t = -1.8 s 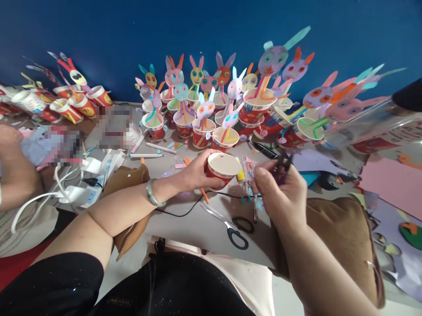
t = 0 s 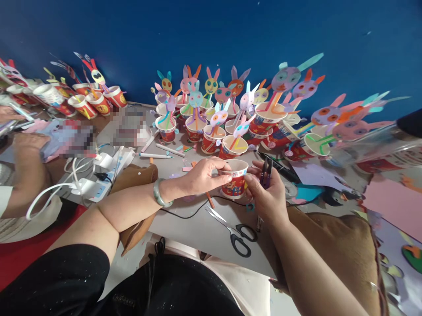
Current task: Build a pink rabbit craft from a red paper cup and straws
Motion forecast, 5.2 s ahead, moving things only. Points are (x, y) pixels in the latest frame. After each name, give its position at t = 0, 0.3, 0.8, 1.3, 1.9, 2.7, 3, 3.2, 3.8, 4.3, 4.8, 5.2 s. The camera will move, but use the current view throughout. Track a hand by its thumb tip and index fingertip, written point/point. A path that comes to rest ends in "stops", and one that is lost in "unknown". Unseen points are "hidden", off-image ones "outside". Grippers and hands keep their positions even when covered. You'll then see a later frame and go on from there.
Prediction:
red paper cup: (234, 178) (237, 169) (244, 169) (249, 167) (246, 168) (243, 161) (241, 160) (240, 159) (239, 158) (241, 159) stops
small black snips: (266, 173) (274, 174) (239, 191) stops
left hand: (234, 177)/(230, 179) (231, 170)/(229, 167) (230, 167)/(223, 171) (232, 171)/(226, 175) (233, 165)/(223, 167) (230, 168)/(224, 166) (227, 166)/(225, 166) (227, 168)/(228, 167) (228, 169)/(229, 167) (227, 168)/(232, 170) stops
right hand: (245, 173)/(253, 164) (269, 172)/(259, 174) (240, 181)/(226, 189) (239, 178)/(227, 188) (236, 178)/(230, 194) stops

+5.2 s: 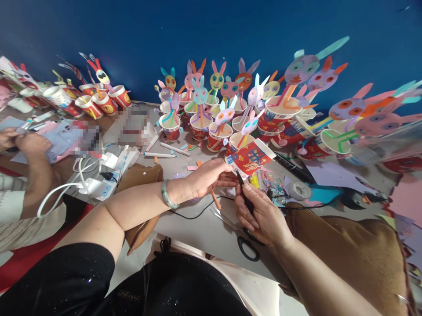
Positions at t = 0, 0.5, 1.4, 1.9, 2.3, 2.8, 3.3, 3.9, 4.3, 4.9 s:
small black snips: (245, 192) (245, 193) (244, 190) (245, 192) (244, 190) (244, 183) stops
left hand: (235, 168)/(240, 169) (238, 166)/(239, 169) (237, 167)/(232, 168) (236, 166)/(229, 170) (235, 165)/(228, 171) (239, 162)/(228, 168) (241, 165)/(229, 170) stops

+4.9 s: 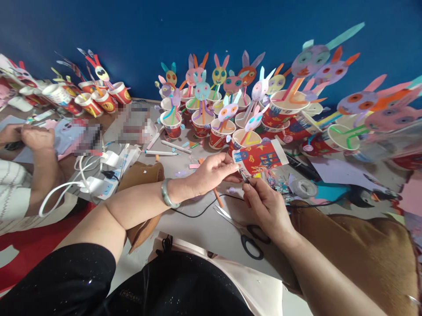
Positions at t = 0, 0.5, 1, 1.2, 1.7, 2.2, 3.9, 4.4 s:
red paper cup: (260, 157) (260, 157) (261, 157) (260, 157) (261, 157) (259, 158) (251, 170) (242, 184)
small black snips: (246, 180) (246, 180) (245, 179) (244, 179) (244, 179) (243, 179) (308, 182) (262, 192)
left hand: (246, 164)/(234, 169) (247, 163)/(233, 169) (246, 163)/(233, 168) (246, 163)/(233, 168) (250, 166)/(235, 169) (243, 164)/(233, 169) (249, 169)/(235, 167) (259, 187)/(247, 185)
right hand: (244, 183)/(246, 196) (243, 182)/(246, 196) (243, 182)/(246, 196) (243, 183)/(245, 195) (242, 181)/(243, 196) (243, 182)/(243, 195) (270, 175)/(274, 175) (252, 186)/(249, 179)

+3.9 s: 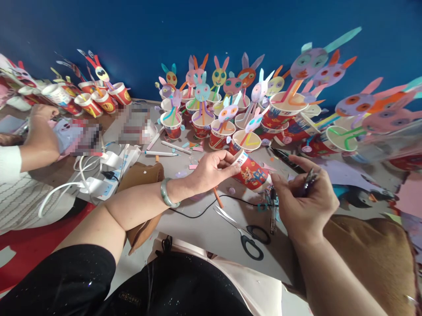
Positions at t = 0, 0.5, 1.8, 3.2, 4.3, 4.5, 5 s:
red paper cup: (251, 171) (242, 184) (240, 193) (248, 185) (249, 182) (244, 173) (255, 168)
small black snips: (308, 183) (262, 193) (271, 185) (257, 177) (262, 179) (259, 179) (256, 182)
left hand: (249, 169)/(236, 168) (260, 188)/(247, 185) (257, 187)/(255, 183) (250, 174)/(240, 173) (252, 171)/(241, 172) (246, 169)/(236, 169) (246, 173)/(238, 172)
right hand: (271, 176)/(274, 176) (252, 187)/(250, 180) (255, 181)/(258, 187) (256, 180)/(261, 190) (259, 180)/(264, 194) (256, 182)/(260, 193) (253, 186)/(255, 193)

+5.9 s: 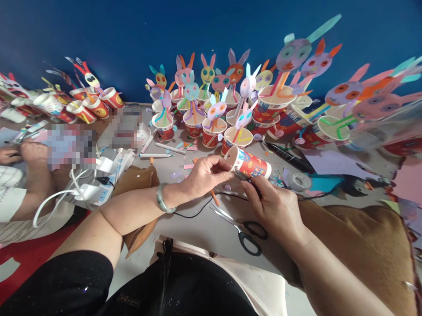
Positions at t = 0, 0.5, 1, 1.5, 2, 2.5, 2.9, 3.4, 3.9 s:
red paper cup: (249, 164) (249, 165) (249, 164) (249, 164) (249, 163) (248, 163) (249, 164) (249, 165) (235, 180)
small black snips: (247, 177) (246, 178) (246, 177) (247, 177) (245, 178) (244, 177) (244, 177) (250, 180) (264, 179)
left hand: (245, 174)/(232, 172) (246, 175)/(231, 172) (247, 175)/(231, 172) (247, 175)/(230, 173) (244, 172)/(230, 171) (242, 175)/(230, 172) (245, 175)/(231, 172) (246, 176)/(231, 173) (240, 165)/(234, 168)
right hand: (243, 182)/(249, 191) (243, 183)/(249, 190) (244, 181)/(250, 193) (245, 181)/(252, 196) (242, 182)/(249, 192) (242, 182)/(246, 191) (242, 181)/(247, 190) (245, 181)/(251, 195) (252, 177)/(263, 185)

